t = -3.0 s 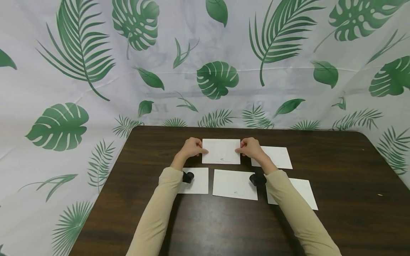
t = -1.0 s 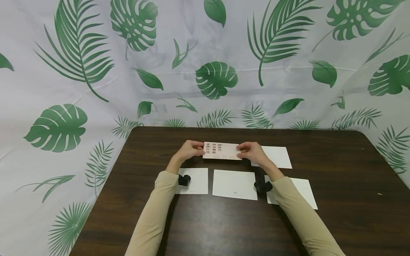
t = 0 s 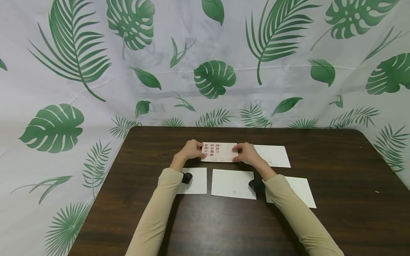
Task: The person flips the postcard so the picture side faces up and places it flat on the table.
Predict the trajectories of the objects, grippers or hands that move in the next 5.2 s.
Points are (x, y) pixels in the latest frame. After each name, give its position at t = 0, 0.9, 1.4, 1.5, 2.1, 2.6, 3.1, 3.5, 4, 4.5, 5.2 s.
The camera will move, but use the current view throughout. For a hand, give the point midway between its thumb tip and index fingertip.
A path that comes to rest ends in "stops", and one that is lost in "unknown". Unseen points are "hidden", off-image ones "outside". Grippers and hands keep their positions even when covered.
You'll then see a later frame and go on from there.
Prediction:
red postcard with white back: (270, 156) (270, 156) (270, 156) (270, 156) (270, 156) (270, 156) (270, 156) (270, 156) (270, 155) (271, 154) (274, 147)
left hand: (207, 151) (209, 149) (224, 146) (228, 146) (250, 146) (255, 147) stops
right hand: (235, 155) (235, 152) (247, 147) (250, 146) (270, 145) (280, 147) (280, 150) (279, 151) (280, 151) (284, 152) (292, 149)

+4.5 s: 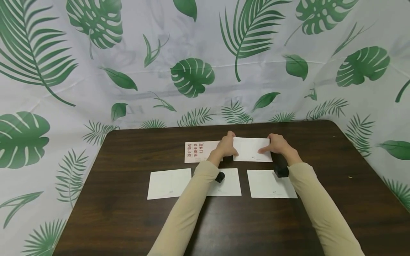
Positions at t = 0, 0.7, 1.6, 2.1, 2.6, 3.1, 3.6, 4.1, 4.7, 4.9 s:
left hand: (239, 145) (237, 146) (239, 145) (238, 148) (239, 149) (239, 151) (239, 151) (236, 148) (216, 147) (207, 149)
right hand: (265, 147) (272, 144) (273, 141) (269, 147) (267, 149) (266, 150) (266, 151) (262, 147) (242, 146) (232, 148)

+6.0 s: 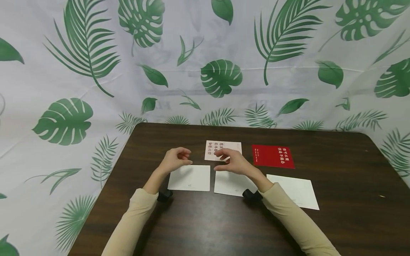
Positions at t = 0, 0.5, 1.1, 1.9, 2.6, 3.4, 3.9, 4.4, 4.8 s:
blue postcard with large white characters: (190, 178) (190, 178) (190, 178) (189, 178) (189, 175) (186, 170) (186, 171) (186, 175) (186, 176)
left hand: (193, 158) (181, 165) (179, 172) (179, 174) (171, 173) (169, 163) (172, 168) (172, 170) (172, 174)
right hand: (217, 162) (206, 169) (204, 174) (205, 175) (207, 175) (208, 173) (208, 173) (206, 178) (205, 179)

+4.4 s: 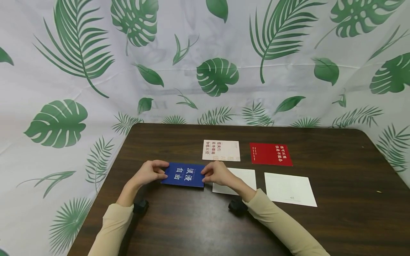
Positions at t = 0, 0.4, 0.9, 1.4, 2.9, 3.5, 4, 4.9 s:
left hand: (169, 171) (170, 174) (171, 171) (192, 163) (223, 169) (222, 172) (222, 173) (219, 173)
right hand: (204, 178) (203, 178) (202, 177) (216, 167) (247, 170) (248, 172) stops

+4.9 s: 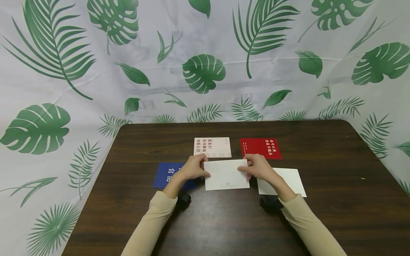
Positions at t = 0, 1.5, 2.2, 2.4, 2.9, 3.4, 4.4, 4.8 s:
left hand: (210, 170) (209, 173) (211, 175) (211, 175) (211, 175) (212, 175) (233, 172) (250, 172)
right hand: (242, 167) (246, 174) (244, 178) (244, 178) (241, 179) (241, 179) (261, 169) (272, 167)

